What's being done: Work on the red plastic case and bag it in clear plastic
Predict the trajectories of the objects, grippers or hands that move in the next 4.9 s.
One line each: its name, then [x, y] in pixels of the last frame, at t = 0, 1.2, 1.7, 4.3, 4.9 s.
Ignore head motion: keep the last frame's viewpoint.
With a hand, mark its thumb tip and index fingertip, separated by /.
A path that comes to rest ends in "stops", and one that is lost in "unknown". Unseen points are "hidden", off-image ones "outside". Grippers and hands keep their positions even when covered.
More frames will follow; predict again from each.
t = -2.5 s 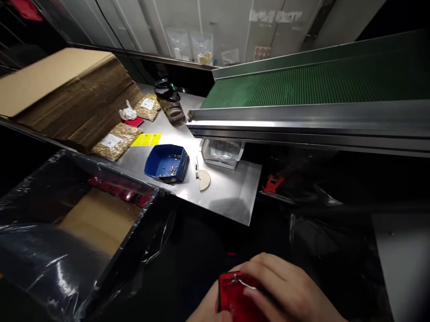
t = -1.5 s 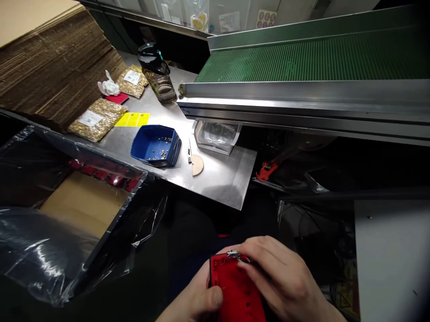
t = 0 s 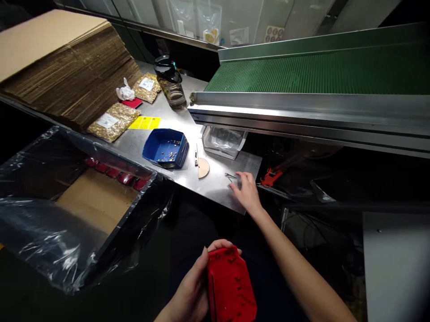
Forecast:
red plastic case with black rim: [230, 286] [222, 244] [223, 248] hidden [211, 269]
beige half-round pad: [203, 167] [203, 167] [203, 167] [214, 211] [220, 266]
left hand: [207, 246]/[231, 248] [214, 240]/[222, 226] [216, 231]/[225, 224] unknown
right hand: [232, 184]/[236, 174] [225, 257]/[222, 264] [224, 252]/[221, 262] [215, 206]/[217, 204] [223, 273]/[228, 272]

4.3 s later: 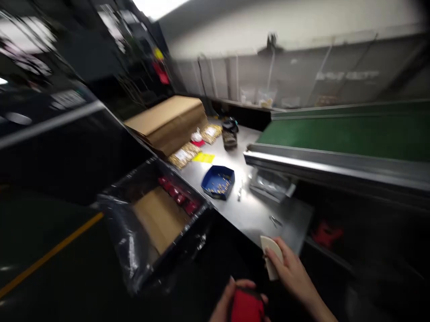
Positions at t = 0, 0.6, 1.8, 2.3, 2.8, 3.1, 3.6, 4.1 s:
red plastic case with black rim: hidden outside outside outside outside outside [250, 308] [240, 303]
beige half-round pad: [271, 254] outside outside outside outside [262, 320] [267, 250] [255, 217]
right hand: [269, 250]/[269, 249] outside outside outside outside outside [263, 239]/[263, 239] [339, 240]/[331, 226]

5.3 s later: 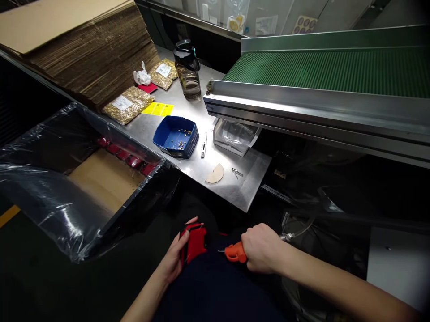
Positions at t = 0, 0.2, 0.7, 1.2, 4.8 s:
red plastic case with black rim: [195, 241] [198, 238] [192, 230] [196, 234] [241, 190]
orange air blow gun: [237, 253] [237, 254] [243, 248] [235, 233] [274, 175]
left hand: [192, 230]/[195, 220] [209, 244]/[197, 214] [197, 241]/[188, 205] [205, 246]/[195, 204] [223, 227]/[217, 220]
right hand: [250, 260]/[255, 256] [253, 261]/[257, 257] [258, 250]/[264, 248] [245, 241]/[248, 236] [229, 215]/[230, 215]

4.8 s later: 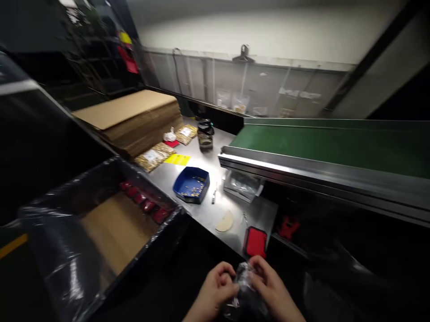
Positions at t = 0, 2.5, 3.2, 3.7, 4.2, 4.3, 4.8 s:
red plastic case with black rim: [255, 242] [255, 242] [255, 242] [255, 242] [261, 238] [266, 244] [249, 291]
small clear plastic bag: [243, 288] [220, 273] [220, 265] [224, 279] [233, 284] [232, 281] [246, 270]
left hand: [243, 287]/[235, 278] [207, 269]/[207, 273] [212, 260]/[207, 258] unknown
right hand: [249, 272]/[249, 273] [244, 187]/[244, 180] [234, 266]/[229, 266] [226, 291]/[232, 274] [263, 248]/[260, 251] [268, 253]/[265, 254] [261, 314]/[257, 315]

